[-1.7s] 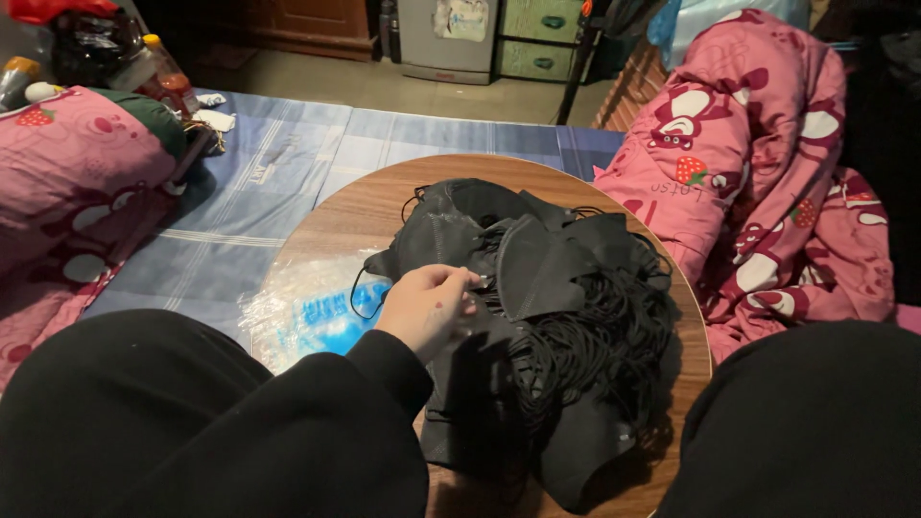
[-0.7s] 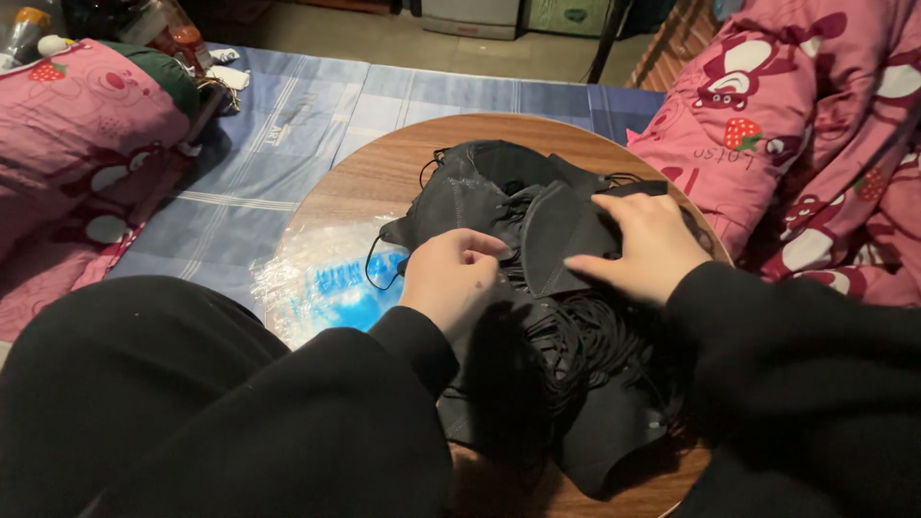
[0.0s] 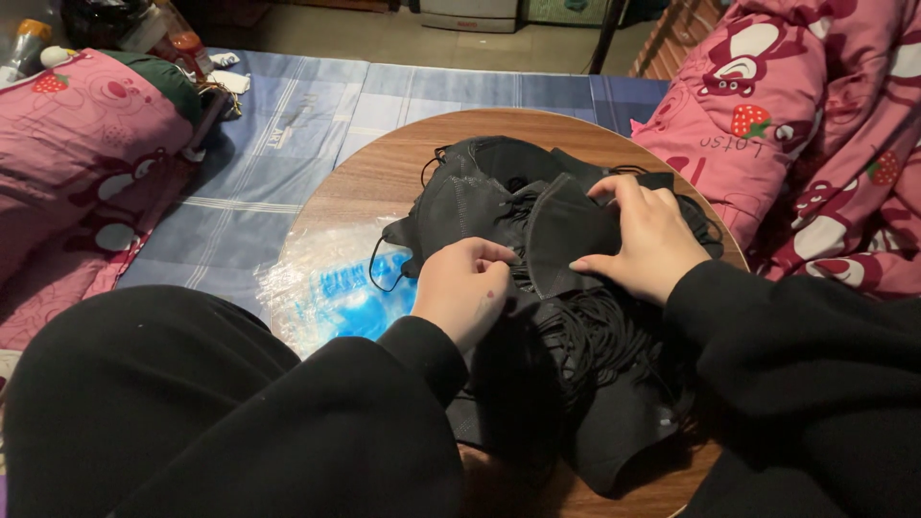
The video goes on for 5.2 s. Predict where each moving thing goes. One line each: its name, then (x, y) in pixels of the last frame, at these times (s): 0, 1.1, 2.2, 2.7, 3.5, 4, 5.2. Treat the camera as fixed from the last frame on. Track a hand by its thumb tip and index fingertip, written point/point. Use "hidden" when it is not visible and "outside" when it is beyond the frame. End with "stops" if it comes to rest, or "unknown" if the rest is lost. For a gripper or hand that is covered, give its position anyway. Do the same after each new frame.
stack of black face masks: (567, 235) (576, 213) (522, 257) (506, 238) (539, 251) (520, 227) (516, 236)
black face mask: hidden hidden (577, 201) (553, 228) hidden hidden hidden
left hand: (495, 272)/(509, 262) (507, 208)/(508, 255) (536, 224)/(546, 269) (492, 191)/(562, 240) (541, 217)/(553, 261) (513, 198)/(502, 247) (496, 217)/(524, 249)
right hand: (580, 267)/(598, 195) (608, 186)/(607, 178) (611, 189)/(616, 180) (584, 213)/(576, 174) (558, 228)/(553, 192) (571, 245)/(570, 193) (675, 157)/(691, 151)

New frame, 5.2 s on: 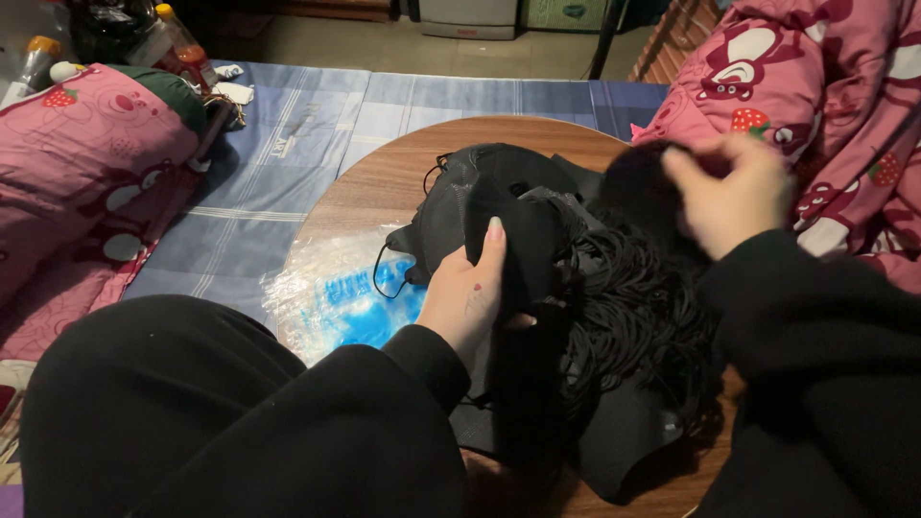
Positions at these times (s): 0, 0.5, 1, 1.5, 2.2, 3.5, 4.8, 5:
stack of black face masks: (515, 242) (498, 223) (500, 231) (537, 256) (546, 261) (493, 225) (462, 222) (462, 222)
black face mask: (643, 194) (545, 209) (570, 218) (546, 249) hidden hidden hidden hidden
left hand: (496, 222)/(525, 254) (497, 206)/(545, 248) (541, 227)/(542, 259) (550, 234)/(549, 265) (545, 252)/(544, 289) (479, 213)/(490, 235) (441, 190)/(468, 226) (444, 189)/(468, 226)
right hand: (674, 161)/(691, 155) (546, 268)/(526, 242) (592, 189)/(601, 147) (559, 222)/(554, 189) (550, 222)/(542, 159) (671, 206)/(682, 205) (577, 306)/(567, 232) (575, 306)/(564, 226)

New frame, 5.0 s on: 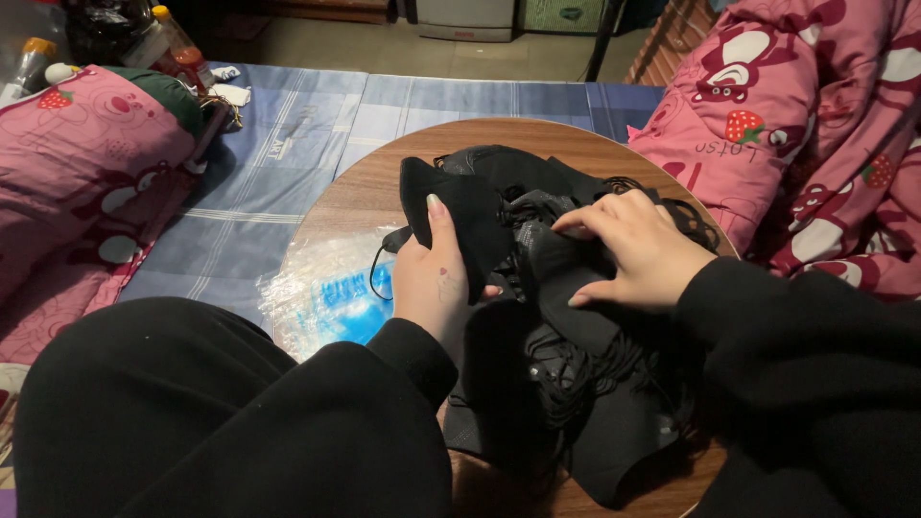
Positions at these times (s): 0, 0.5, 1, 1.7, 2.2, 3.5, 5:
stack of black face masks: (460, 223) (482, 231) (535, 263) (551, 258) (547, 282) (450, 228) (537, 256)
black face mask: (573, 273) (604, 174) (549, 249) hidden hidden hidden hidden
black face mask: hidden (590, 281) hidden hidden hidden (569, 279) hidden
left hand: (442, 190)/(467, 227) (459, 202)/(492, 234) (541, 210)/(554, 264) (547, 234)/(548, 285) (551, 258)/(541, 298) (411, 195)/(456, 226) (540, 244)/(532, 276)
right hand: (573, 307)/(563, 227) (647, 160)/(649, 141) (562, 216)/(565, 187) (554, 216)/(548, 171) (548, 239)/(521, 206) (573, 275)/(594, 242) (543, 225)/(544, 183)

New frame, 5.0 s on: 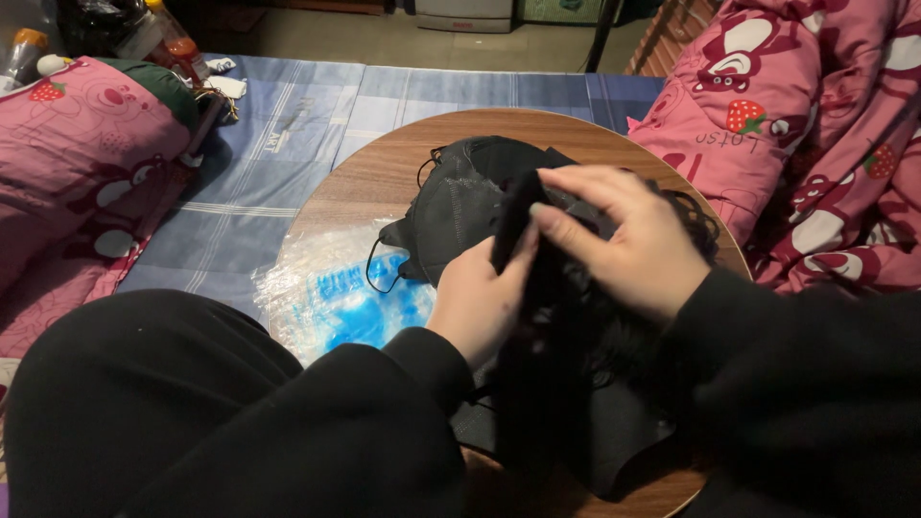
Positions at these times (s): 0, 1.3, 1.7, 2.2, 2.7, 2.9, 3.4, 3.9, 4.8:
stack of black face masks: (535, 252) (471, 224) (472, 215) (500, 225) (500, 226) (482, 227) (479, 214) (481, 216) (493, 233)
black face mask: hidden (570, 284) (570, 284) (575, 268) (583, 261) (583, 248) (612, 153) (612, 170) (565, 213)
left hand: (538, 239)/(530, 272) (430, 182)/(481, 217) (466, 220)/(464, 218) (492, 247)/(486, 228) (488, 250)/(484, 230) (489, 209)/(484, 226) (453, 181)/(484, 208) (447, 180)/(490, 226) (488, 184)/(549, 239)
right hand: (541, 220)/(543, 177) (568, 232)/(571, 204) (565, 278)/(566, 220) (567, 283)/(572, 232) (572, 260)/(592, 233) (601, 216)/(611, 210) (676, 122)/(670, 123) (662, 145)/(658, 132) (605, 171)/(608, 166)

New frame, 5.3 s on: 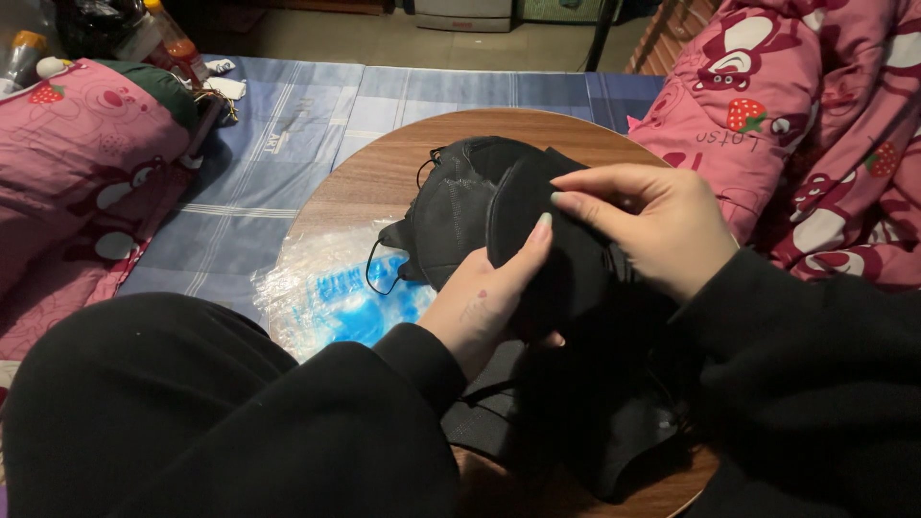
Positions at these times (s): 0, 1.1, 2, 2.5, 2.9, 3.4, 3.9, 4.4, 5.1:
stack of black face masks: (540, 256) (534, 271) (485, 221) (492, 227) (499, 233) (541, 260) (544, 265) (538, 269) (456, 202)
black face mask: hidden hidden (597, 256) (618, 164) (561, 229) (545, 252) hidden hidden hidden
left hand: (544, 222)/(573, 265) (540, 267)/(537, 297) (471, 185)/(478, 228) (468, 199)/(487, 237) (515, 207)/(547, 246) (569, 227)/(571, 269) (552, 247)/(553, 286) (552, 286)/(547, 287) (457, 169)/(458, 217)
right hand: (569, 207)/(561, 188) (535, 254)/(511, 208) (600, 267)/(608, 197) (662, 149)/(661, 146) (585, 203)/(581, 177) (562, 224)/(553, 200) (551, 227)/(546, 186) (534, 252)/(513, 211) (562, 256)/(571, 208)

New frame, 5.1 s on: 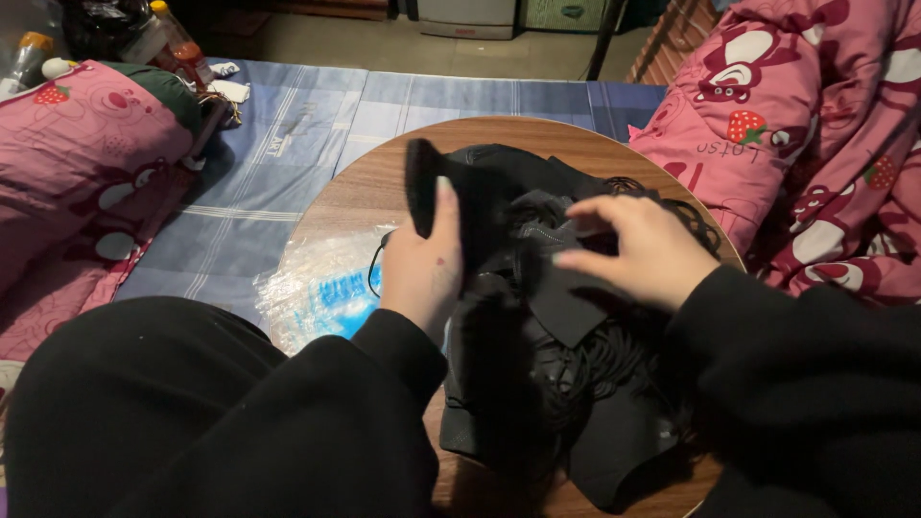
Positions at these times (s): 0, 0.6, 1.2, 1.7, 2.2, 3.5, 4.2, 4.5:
stack of black face masks: (458, 209) (449, 207) (453, 209) (453, 210) (462, 196) (546, 258) (535, 253) (508, 214)
black face mask: (568, 288) (568, 288) (568, 288) (559, 273) (566, 195) hidden hidden hidden
left hand: (459, 177)/(459, 224) (424, 182)/(457, 216) (429, 185)/(464, 224) (429, 185)/(462, 221) (455, 178)/(483, 210) (543, 252)/(543, 283) (538, 273)/(537, 297) (493, 200)/(489, 246)
right hand: (562, 263)/(571, 216) (563, 291)/(563, 233) (563, 290)/(563, 229) (562, 279)/(569, 220) (617, 172)/(609, 150) (557, 229)/(550, 155) (541, 256)/(530, 172) (568, 244)/(571, 177)

